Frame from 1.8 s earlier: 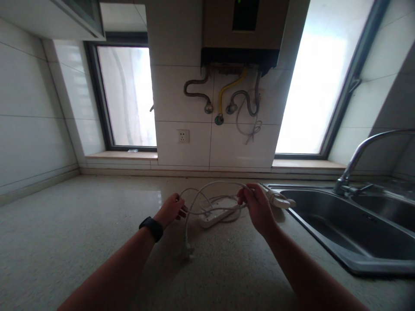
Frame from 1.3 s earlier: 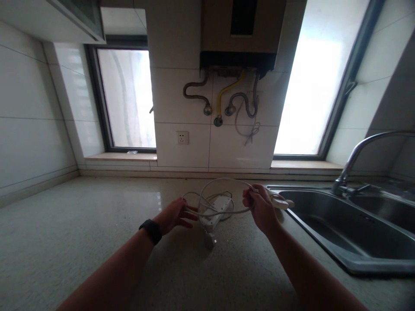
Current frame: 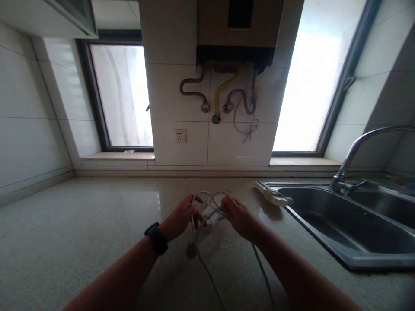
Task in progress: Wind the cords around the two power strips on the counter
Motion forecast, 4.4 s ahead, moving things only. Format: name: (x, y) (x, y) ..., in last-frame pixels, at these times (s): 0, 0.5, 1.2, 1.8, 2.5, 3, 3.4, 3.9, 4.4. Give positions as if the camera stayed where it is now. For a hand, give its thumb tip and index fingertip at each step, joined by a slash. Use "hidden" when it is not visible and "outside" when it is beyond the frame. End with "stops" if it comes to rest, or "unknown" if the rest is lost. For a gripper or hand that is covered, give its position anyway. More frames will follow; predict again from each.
white power strip with blue sockets and cord: (211, 216) (211, 209) (211, 210) (211, 210) (202, 203) (209, 209) (210, 210) (207, 207) (218, 199)
left hand: (200, 207)/(200, 204) (163, 183)/(166, 181) (176, 192)/(194, 192) (198, 208)/(204, 224) (220, 272)/(214, 244) (181, 196)/(176, 194) (170, 196)/(175, 191) (171, 201)/(173, 199) (158, 199)/(162, 193)
right hand: (220, 208)/(222, 211) (259, 183)/(259, 186) (236, 196)/(236, 195) (231, 203)/(231, 198) (212, 224)/(194, 213) (231, 222)/(223, 221) (225, 249)/(208, 243) (216, 225)/(213, 208) (229, 197)/(229, 199)

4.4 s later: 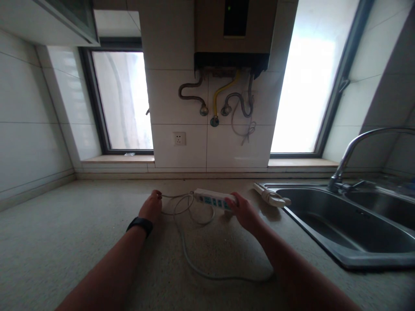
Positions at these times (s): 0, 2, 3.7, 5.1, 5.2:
white power strip with blue sockets and cord: (216, 200) (226, 215) (224, 224) (216, 209) (215, 210)
left hand: (157, 201)/(162, 195) (151, 182)/(153, 179) (162, 200)/(164, 200) (220, 232)/(215, 210) (218, 229)/(215, 210)
right hand: (227, 198)/(227, 200) (236, 222)/(248, 232) (250, 189)/(249, 187) (242, 190)/(242, 195) (243, 190)/(242, 195)

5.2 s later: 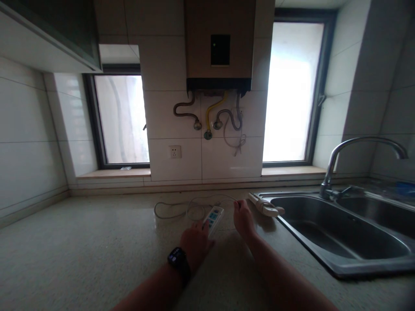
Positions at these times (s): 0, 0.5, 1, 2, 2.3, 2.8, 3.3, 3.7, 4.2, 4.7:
white power strip with blue sockets and cord: (210, 222) (189, 204) (183, 214) (186, 224) (184, 224) (179, 226) (168, 214) (175, 207) (175, 214) (173, 223)
left hand: (213, 242)/(210, 223) (181, 208)/(185, 211) (183, 234)/(188, 221) (188, 246)/(188, 226) (184, 243)/(186, 225) (178, 227)/(189, 231) (166, 216)/(177, 215) (174, 217)/(172, 206) (180, 222)/(190, 204) (180, 229)/(184, 211)
right hand: (237, 201)/(236, 205) (240, 203)/(238, 205) (214, 219)/(212, 209) (214, 205)/(219, 214) (213, 204)/(215, 215) (192, 219)/(194, 229) (175, 253)/(176, 230) (188, 235)/(190, 214) (194, 233)/(194, 212) (191, 236)/(193, 214)

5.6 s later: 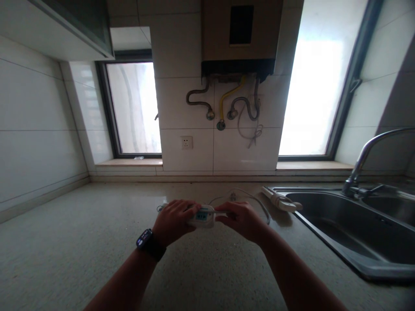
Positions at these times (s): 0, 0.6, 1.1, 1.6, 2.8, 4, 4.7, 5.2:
white power strip with blue sockets and cord: (190, 215) (203, 223) (195, 211) (198, 208) (201, 231) (197, 235) (197, 226) (186, 223)
left hand: (194, 224)/(201, 208) (209, 232)/(211, 216) (198, 215)/(199, 205) (203, 213)/(202, 201) (201, 209)/(212, 220) (205, 213)/(210, 214) (206, 213)/(207, 210) (198, 204)/(194, 212)
right hand: (216, 221)/(215, 214) (220, 207)/(220, 215) (200, 225)/(198, 211) (205, 213)/(203, 209) (213, 213)/(210, 217) (210, 215)/(206, 216) (212, 211)/(215, 216) (216, 218)/(217, 221)

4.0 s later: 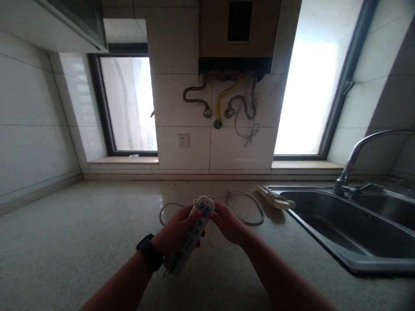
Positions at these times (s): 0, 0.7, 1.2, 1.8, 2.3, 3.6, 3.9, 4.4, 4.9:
white power strip with blue sockets and cord: (192, 233) (192, 225) (181, 222) (186, 250) (193, 263) (181, 227) (190, 239) (197, 252) (200, 241)
left hand: (200, 211)/(206, 212) (201, 211)/(202, 208) (193, 202)/(189, 210) (205, 247)/(199, 249) (210, 270)/(210, 260) (195, 217)/(190, 220) (206, 243)/(195, 243) (213, 274)/(213, 258) (212, 257)/(214, 235)
right hand: (206, 213)/(201, 214) (208, 210)/(210, 215) (212, 216)/(212, 219) (206, 241)/(207, 237) (206, 238)/(203, 238) (206, 225)/(210, 225) (203, 234)/(209, 225) (206, 244)/(208, 241) (209, 221)/(213, 226)

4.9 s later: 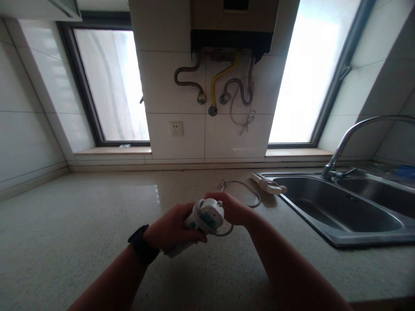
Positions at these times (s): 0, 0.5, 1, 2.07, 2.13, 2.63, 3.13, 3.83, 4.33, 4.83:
white power strip with blue sockets and cord: (196, 226) (190, 217) (176, 208) (195, 237) (196, 239) (196, 230) (189, 222) (187, 219) stops
left hand: (207, 241)/(209, 220) (203, 204)/(201, 196) (189, 193)/(187, 191) (203, 255)/(205, 229) (204, 259)/(205, 233) (207, 253)/(208, 232) (207, 210)/(206, 209) (198, 202)/(201, 200) (200, 204)/(199, 190) (201, 201)/(198, 194)
right hand: (205, 208)/(208, 212) (209, 200)/(210, 209) (209, 201)/(209, 203) (200, 230)/(200, 225) (200, 230)/(201, 225) (203, 213)/(205, 217) unknown

